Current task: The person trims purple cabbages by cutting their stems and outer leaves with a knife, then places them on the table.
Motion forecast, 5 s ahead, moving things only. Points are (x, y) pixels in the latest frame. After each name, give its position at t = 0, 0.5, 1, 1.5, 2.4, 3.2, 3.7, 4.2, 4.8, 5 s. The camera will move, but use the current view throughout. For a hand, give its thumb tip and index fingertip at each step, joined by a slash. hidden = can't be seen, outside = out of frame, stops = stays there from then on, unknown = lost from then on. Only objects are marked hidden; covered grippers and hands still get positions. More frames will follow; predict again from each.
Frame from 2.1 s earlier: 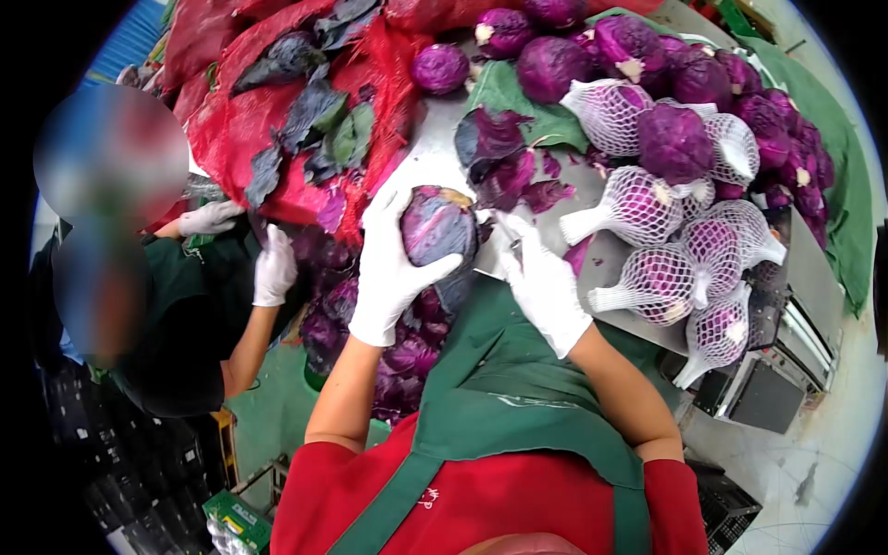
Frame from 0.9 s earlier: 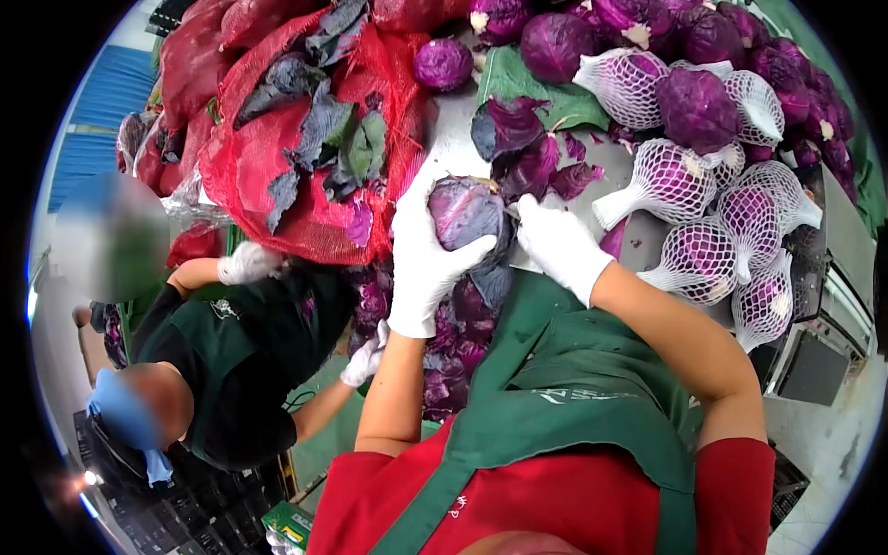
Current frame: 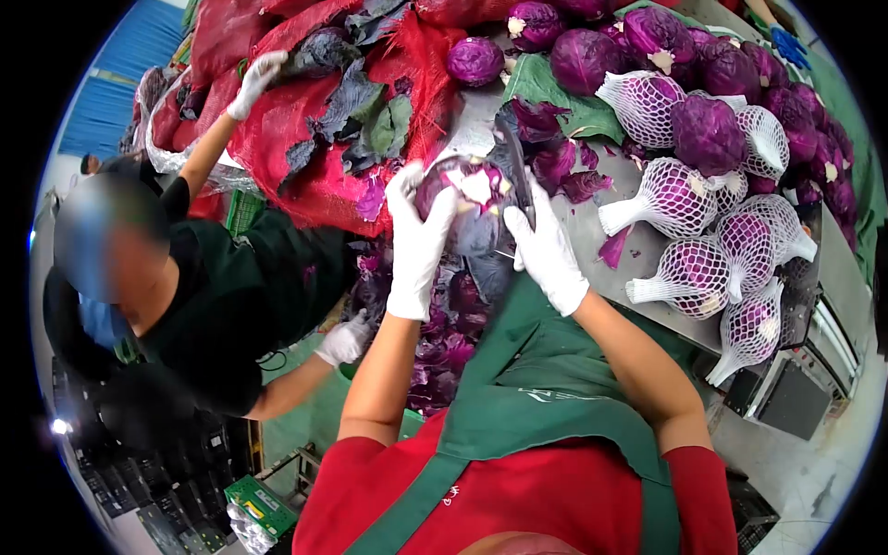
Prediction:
purple cabbage: (465, 203) (488, 188) (482, 188) (471, 189) (452, 195) (455, 197) (468, 199) (477, 196) (484, 198) (481, 204)
curved knife: (518, 173) (535, 224) (557, 271) (572, 239) (529, 212) (499, 217) (516, 211) (507, 174) (484, 172) (474, 172)
left hand: (447, 194)/(417, 168) (460, 166)/(454, 148) (450, 165)/(445, 150) (438, 166)/(403, 162) (417, 162)/(426, 154) (426, 163)/(438, 151) (437, 168)/(440, 154) (449, 166)/(442, 158) (443, 179)/(438, 167) (457, 175)/(448, 163)
right hand: (507, 210)/(527, 174) (541, 255)/(548, 259) (563, 304)/(571, 304) (568, 255)/(571, 254) (535, 247)/(533, 236) (508, 247)/(514, 249) (532, 245)/(533, 245) (512, 194)/(517, 160) (515, 208)/(523, 160) (494, 223)/(495, 176)

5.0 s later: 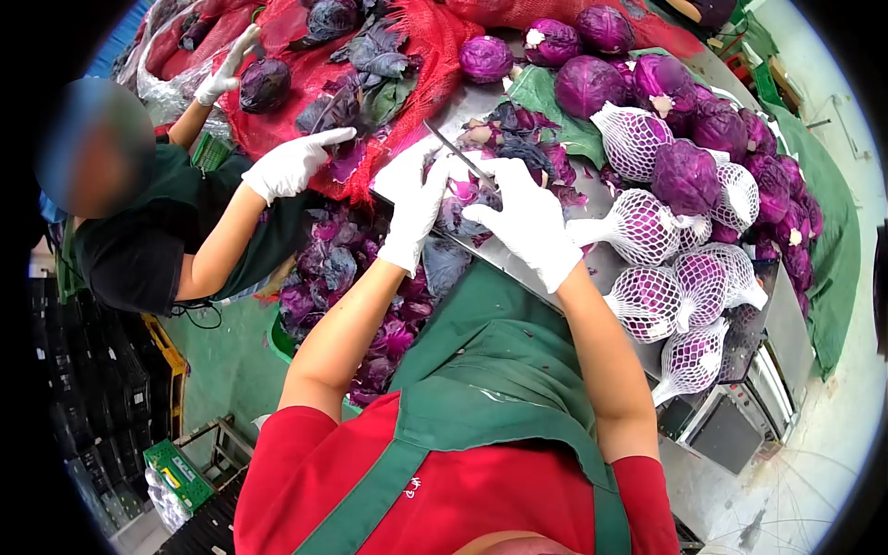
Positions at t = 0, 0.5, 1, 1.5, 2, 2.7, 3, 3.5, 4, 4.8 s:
purple cabbage: (461, 191) (450, 169) (440, 194) (453, 176) (446, 181) (446, 180) (464, 182) (460, 177) (462, 179) (444, 155)
curved knife: (465, 158) (511, 288) (528, 178) (526, 201) (493, 206) (499, 273) (509, 196) (540, 154) (525, 191) (496, 261)
left hand: (444, 159)/(437, 146) (414, 134)/(416, 128) (439, 198)/(422, 151) (432, 117)/(438, 127) (457, 131)/(467, 130) (448, 132)/(457, 130) (445, 139)/(443, 130) (436, 146)/(432, 137) (450, 148)/(434, 134) (432, 108)/(438, 113)
right hand: (471, 211)/(483, 167) (496, 292)/(504, 289) (514, 214)/(513, 190) (523, 233)/(516, 216) (498, 239)/(495, 246) (506, 295)/(507, 300) (515, 221)/(513, 207) (539, 178)/(539, 162) (487, 199)/(504, 139) (491, 284)/(500, 277)

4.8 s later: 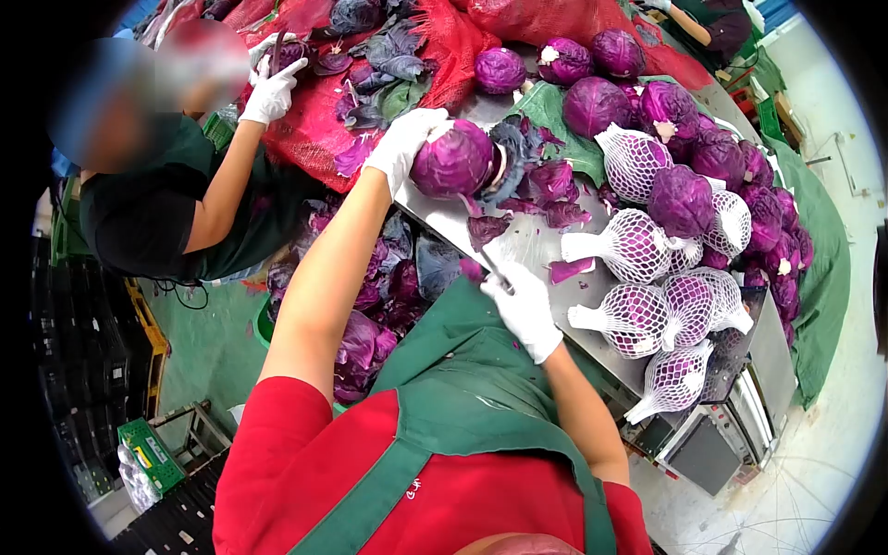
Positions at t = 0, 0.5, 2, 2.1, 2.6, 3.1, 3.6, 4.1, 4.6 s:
purple cabbage: (451, 158) (459, 157) (420, 138) (425, 142) (412, 177) (341, 187) (416, 184) (462, 182) (455, 179)
curved knife: (491, 266) (472, 150) hidden (505, 191) (510, 188) (527, 187) (544, 186) (522, 180) (501, 224)
bunch of trimmed cabbage leaves: (522, 161) (522, 161) (522, 161) (522, 161) (493, 194) (468, 191) hidden hidden hidden
left hand: (444, 112)/(449, 117) (439, 115)/(440, 120) (400, 96)/(419, 101) (413, 101)/(418, 99) (377, 161)/(395, 156) (275, 185)/(327, 163) (376, 171)/(389, 151) (452, 195)/(449, 137) (481, 132)/(482, 140)
right hand: (484, 288)/(494, 282) (467, 187)/(479, 164) (430, 274)/(435, 243) (466, 214)/(481, 183) (494, 215)/(506, 186) (472, 168)/(475, 150) (526, 194)/(531, 180) (511, 203)/(503, 193) (497, 243)/(497, 252)

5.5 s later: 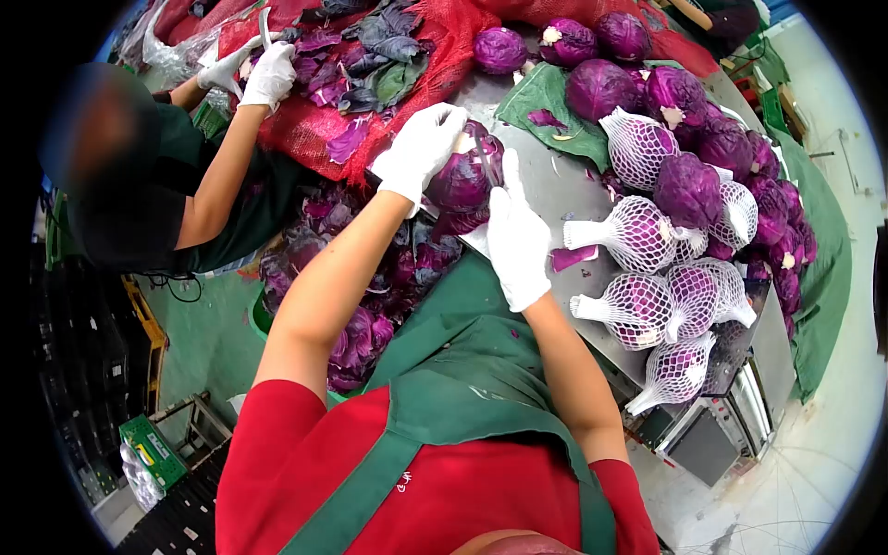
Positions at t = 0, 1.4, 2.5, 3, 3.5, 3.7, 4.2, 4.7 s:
purple cabbage: (463, 166) (453, 185) (456, 178) (455, 171) (443, 156) (453, 179) (451, 186) (441, 193)
curved knife: (493, 180) (489, 176) (476, 151) (499, 180) (566, 183) (518, 151) (508, 160) (514, 153)
left hand: (464, 115)/(462, 120) (461, 135)/(453, 131) (475, 132)/(463, 131) (471, 125)/(465, 128) (420, 112)/(430, 115) (445, 154)/(436, 135) (437, 158)/(437, 145) (415, 179)/(423, 162)
right hand: (500, 191)/(514, 157) (467, 205)/(485, 170) (475, 195)/(489, 165) (491, 208)/(498, 189) (544, 203)/(563, 188) (494, 168)/(499, 158) (490, 193)/(491, 184) (485, 171)/(502, 154)

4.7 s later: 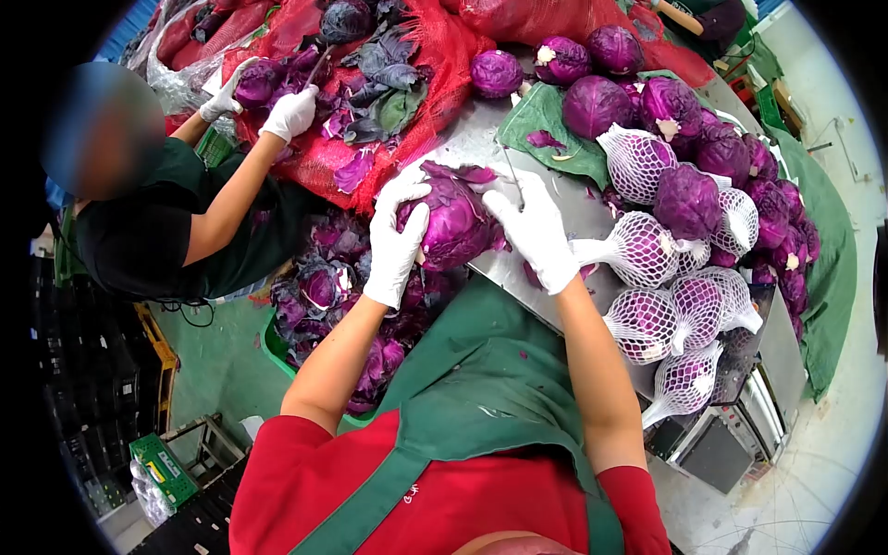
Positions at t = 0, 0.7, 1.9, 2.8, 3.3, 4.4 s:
purple cabbage: (444, 221) (430, 239) (383, 187) (457, 198) (455, 203) (443, 213)
curved knife: (513, 178) (533, 180) (555, 184) (537, 174) hidden (535, 166)
left hand: (419, 208)/(425, 191) (422, 244)/(392, 200) (324, 172)/(383, 167) (462, 175)/(463, 145) (452, 197)/(429, 156) (422, 191)/(412, 167)
right hand: (486, 198)/(502, 179) (532, 192)/(537, 189) (536, 184)/(540, 177) (528, 185)/(519, 184) (506, 215)/(511, 185) (544, 175)/(545, 177)

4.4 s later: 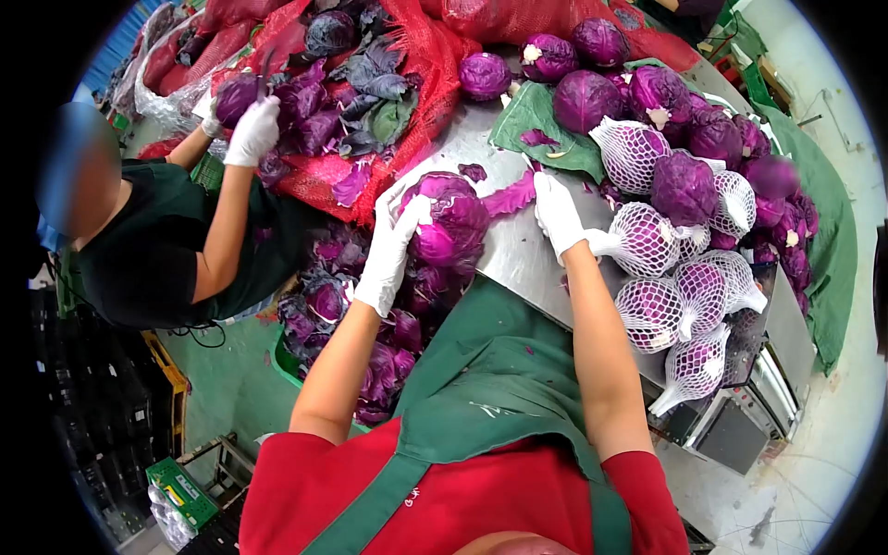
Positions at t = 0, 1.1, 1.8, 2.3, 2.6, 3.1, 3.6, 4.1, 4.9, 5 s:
purple cabbage: (444, 219) (471, 217) (480, 217) (473, 212) (468, 209) (464, 212) (407, 222) (396, 247) (427, 263) (436, 262)
curved knife: (530, 165) (533, 192) (553, 196) (511, 229) (507, 237) (531, 213) (551, 193) (535, 185) (523, 202) (521, 204)
left hand: (422, 200)/(409, 176) (479, 209)/(444, 183) (496, 208)/(460, 174) (484, 199)/(441, 168) (477, 199)/(434, 173) (465, 196)/(429, 177) (398, 205)/(365, 191) (347, 226)/(394, 208) (367, 229)/(412, 216) (380, 225)/(417, 219)
right hand: (540, 173)/(541, 175) (506, 216)/(520, 201) (528, 217)/(540, 201) (514, 252)/(521, 244) (508, 257)/(515, 253) (523, 209)/(545, 193) (525, 210)/(528, 217) (497, 218)/(538, 169) (493, 233)/(501, 225) (497, 228)/(501, 213)

